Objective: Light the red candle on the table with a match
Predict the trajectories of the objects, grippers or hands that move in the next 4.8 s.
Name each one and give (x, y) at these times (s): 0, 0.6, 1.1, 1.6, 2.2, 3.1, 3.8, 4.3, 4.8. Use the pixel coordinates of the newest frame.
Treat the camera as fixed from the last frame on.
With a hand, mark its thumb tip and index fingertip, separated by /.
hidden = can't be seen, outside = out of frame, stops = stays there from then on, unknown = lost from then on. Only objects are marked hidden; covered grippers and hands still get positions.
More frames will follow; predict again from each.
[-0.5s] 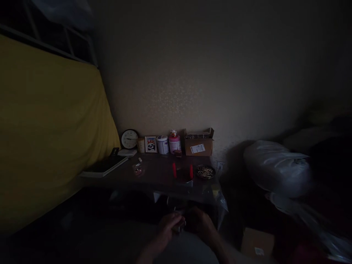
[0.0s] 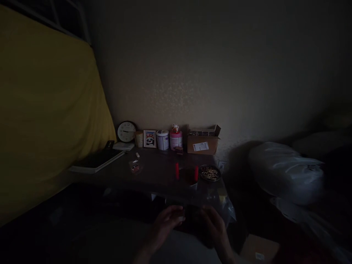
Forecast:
small matchbox: (181, 216) (178, 191) (179, 189) (178, 189) (171, 186) (164, 184) stops
wooden matchstick: hidden hidden hidden hidden (194, 182) (188, 173) (180, 164) (179, 162) hidden
left hand: (180, 217)/(182, 209) (178, 188)/(179, 186) (178, 188)/(180, 186) (177, 186)/(178, 187) (169, 184)/(171, 183) (162, 182)/(164, 181) stops
right hand: (201, 211)/(199, 210) (188, 193)/(184, 188) (190, 194)/(186, 191) (190, 195)/(187, 189) (198, 186)/(198, 184) (192, 176)/(194, 176) (184, 166)/(184, 167) (183, 164)/(183, 165) unknown

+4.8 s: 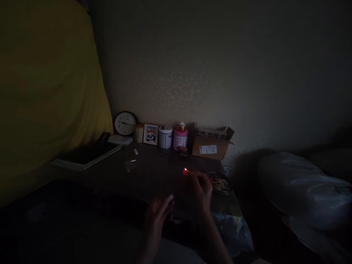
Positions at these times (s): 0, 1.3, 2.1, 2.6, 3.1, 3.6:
small matchbox: (169, 199) (167, 198) (171, 198) (171, 198) (175, 201) (182, 213)
left hand: (168, 198)/(169, 195) (165, 197)/(166, 195) (170, 198)/(169, 197) (170, 197)/(168, 198) (173, 200)/(171, 201) (185, 211)/(181, 209)

